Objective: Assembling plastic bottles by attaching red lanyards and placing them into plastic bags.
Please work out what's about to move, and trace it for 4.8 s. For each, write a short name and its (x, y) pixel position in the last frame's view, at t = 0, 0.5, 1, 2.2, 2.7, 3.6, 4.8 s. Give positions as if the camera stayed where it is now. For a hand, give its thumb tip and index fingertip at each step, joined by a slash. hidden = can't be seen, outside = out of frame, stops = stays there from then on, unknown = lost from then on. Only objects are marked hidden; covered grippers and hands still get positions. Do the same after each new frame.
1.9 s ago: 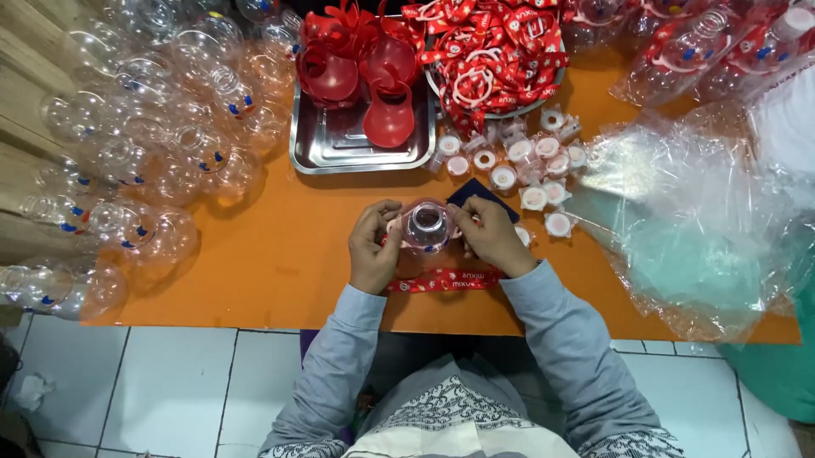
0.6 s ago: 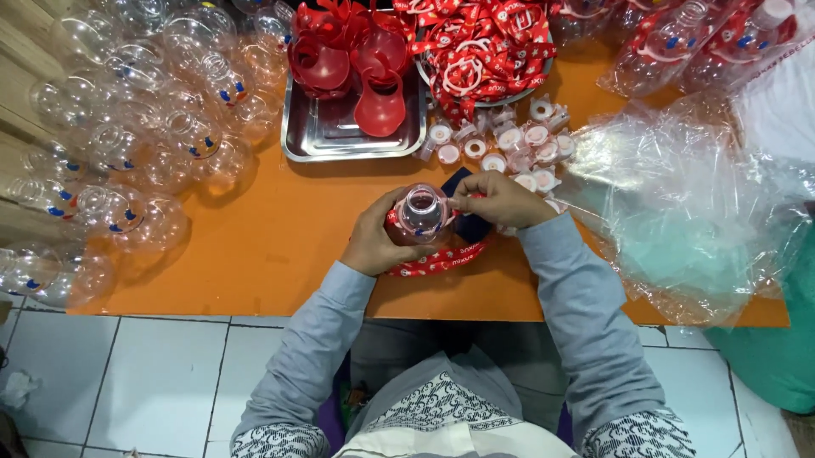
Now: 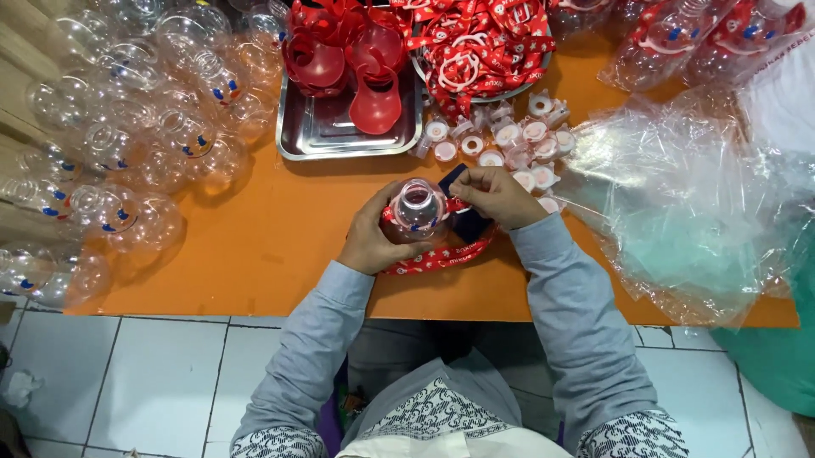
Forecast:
clear plastic bottle with red cape: (414, 214) (409, 202) (409, 190) (396, 196) (402, 195) stops
red printed lanyard: (439, 257) (459, 245) (442, 242) (408, 250) stops
white bottle cap: hidden (471, 189) (471, 184) (376, 179) (379, 178) (380, 175) (396, 177)
left hand: (439, 247)/(411, 183) (422, 236)/(404, 174) (429, 223)/(422, 160) (413, 227)/(406, 168) (410, 224)/(407, 169) (415, 224)/(408, 168) (418, 223)/(413, 167)
right hand: (450, 187)/(453, 196) (483, 152)/(488, 152) (460, 196)/(461, 175) (379, 193)/(368, 156) (359, 206)/(392, 141) (378, 206)/(371, 114) (390, 201)/(394, 132)

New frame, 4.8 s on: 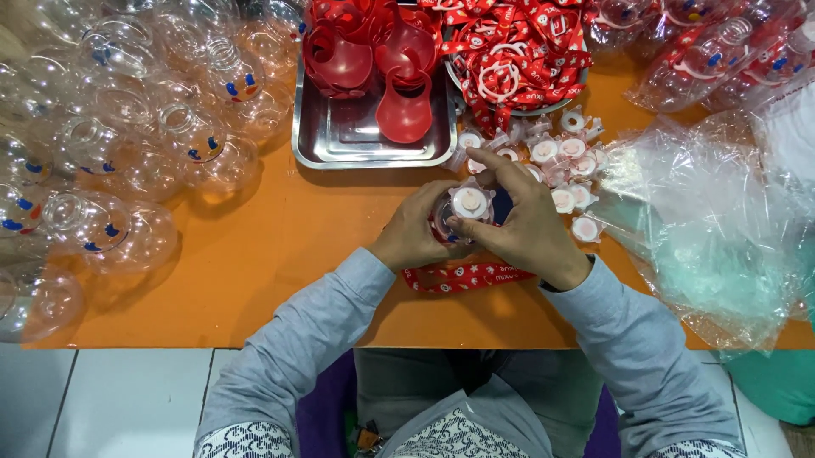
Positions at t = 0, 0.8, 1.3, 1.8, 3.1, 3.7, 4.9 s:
left hand: (475, 249)/(467, 187) (471, 257)/(458, 179) (474, 252)/(458, 179) (471, 249)/(455, 181) (450, 217)/(439, 196) (464, 257)/(456, 184) (456, 234)/(438, 199)
right hand: (455, 227)/(466, 152) (479, 243)/(490, 219) (494, 226)/(493, 226) (495, 214)/(493, 221) (456, 241)/(469, 182) (457, 256)/(478, 174) (484, 227)/(470, 223)

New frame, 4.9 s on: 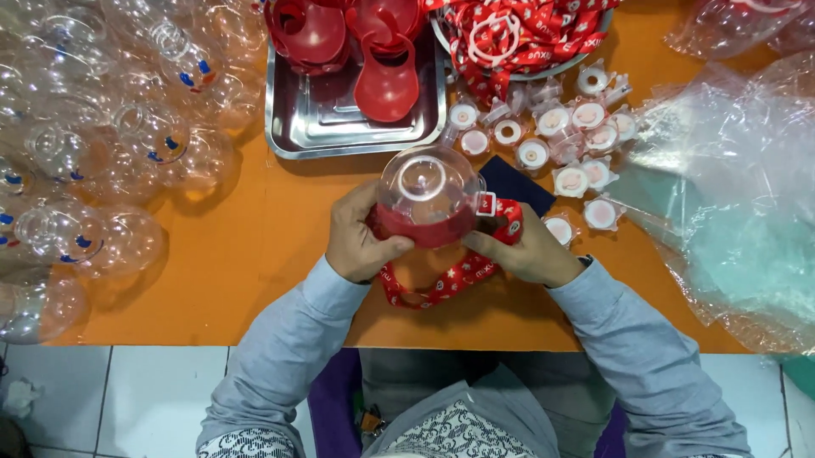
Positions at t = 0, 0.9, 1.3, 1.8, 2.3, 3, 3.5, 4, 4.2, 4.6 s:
clear plastic bottle with red cape: (427, 200) (442, 198) (437, 201) (441, 203) (441, 202) (444, 208) (444, 201) stops
red printed lanyard: (458, 276) (417, 301) (416, 307) (435, 313) (441, 314) (456, 317) (470, 304) stops
clear plastic bag: hidden hidden hidden hidden hidden hidden hidden (802, 219) outside (744, 300)
left hand: (422, 241)/(409, 197) (445, 239)/(431, 190) (442, 245)/(433, 200) (454, 249)/(438, 168) (469, 246)/(446, 158) (414, 272)/(392, 163) (391, 305)/(382, 282) (407, 310)/(399, 289) (410, 312)/(403, 294) (497, 367)/(504, 356)
right hand: (452, 234)/(442, 226) (413, 252)/(465, 143) (406, 253)/(456, 152) (431, 267)/(486, 160) (435, 262)/(476, 161) (496, 238)/(545, 160) (694, 252)/(800, 249) (743, 260)/(742, 259) outside (811, 405)/outside

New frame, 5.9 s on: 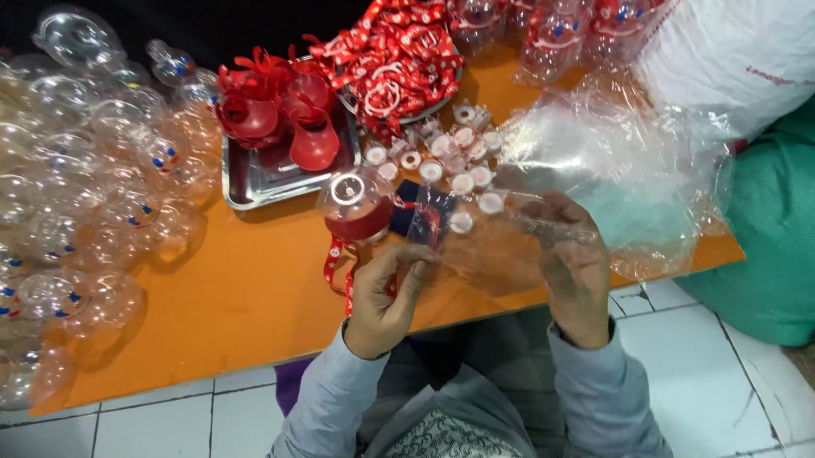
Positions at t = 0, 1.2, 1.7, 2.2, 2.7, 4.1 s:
clear plastic bag: (503, 239) (494, 257) (456, 311) (399, 316) (436, 250) (358, 219)
left hand: (423, 261)/(436, 257) (384, 274)/(407, 267) (350, 272)/(363, 280) (341, 243)/(352, 238) (295, 305)/(347, 258) (298, 223)/(295, 191)
right hand: (544, 251)/(551, 193) (596, 227)/(595, 238) (600, 314)/(528, 299) (467, 413)/(455, 252) (516, 263)/(584, 191) (414, 175)/(398, 179)

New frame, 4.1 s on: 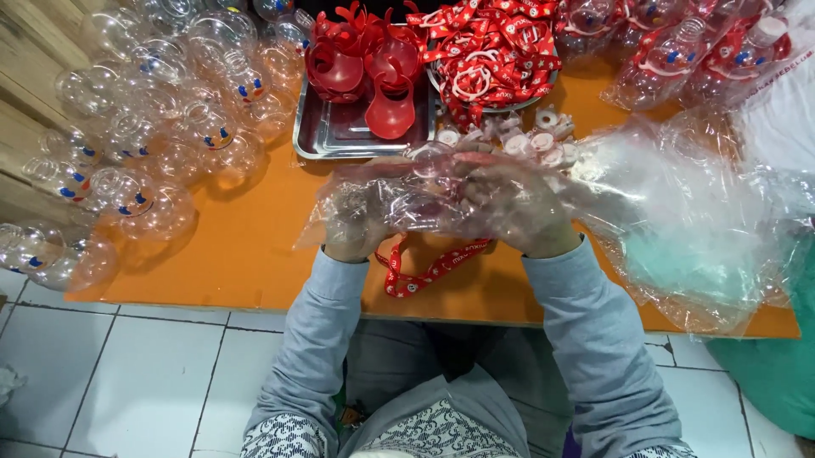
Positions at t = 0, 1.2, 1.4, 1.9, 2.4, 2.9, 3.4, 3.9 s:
clear plastic bottle with red cape: (427, 188) (418, 179) (419, 179) (419, 178) (427, 176) stops
clear plastic bag: (436, 197) (416, 92) (406, 89) (377, 86) (389, 93) (396, 92) (395, 101) (404, 111)
left hand: (387, 184)/(400, 152) (365, 161)/(407, 139) (375, 174)/(398, 145) (371, 172)/(398, 162) (397, 190)/(410, 157) (432, 212)/(400, 148) stops
right hand: (494, 168)/(477, 168) (449, 172)/(431, 134) (441, 173)/(428, 134) (420, 185)/(427, 136) (432, 197)/(443, 137) (435, 202)/(451, 139) (439, 197)/(453, 138) (448, 193)/(460, 139)

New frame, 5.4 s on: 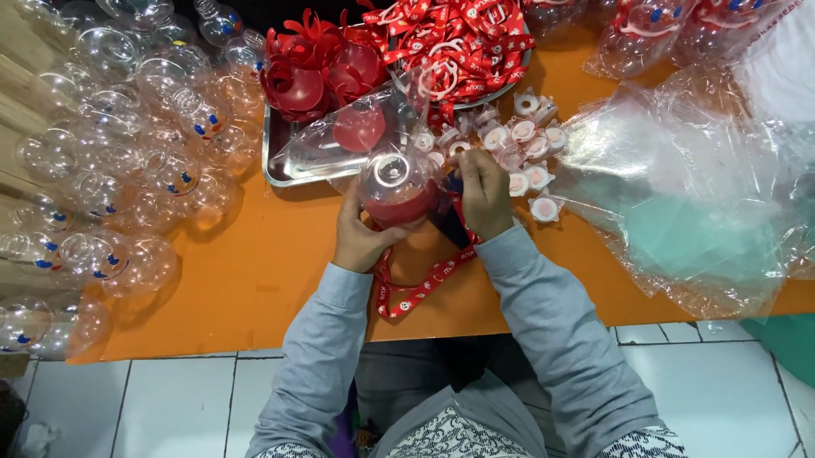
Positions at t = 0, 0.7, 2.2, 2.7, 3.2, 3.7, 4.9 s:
clear plastic bag: (369, 140) (381, 146) (391, 152) (401, 160) (402, 170) (397, 172) (405, 183)
left hand: (413, 233)/(374, 168) (362, 199)/(376, 204) (374, 194)/(382, 201) (382, 189)/(382, 200) (383, 197)/(376, 210) (366, 217)/(366, 197) (384, 216)/(385, 202)
right hand: (467, 154)/(449, 164) (446, 164)/(439, 183) (443, 196)/(450, 196) (440, 199)/(448, 200) (443, 203)/(448, 202) (454, 199)/(441, 173) (438, 194)/(441, 197)

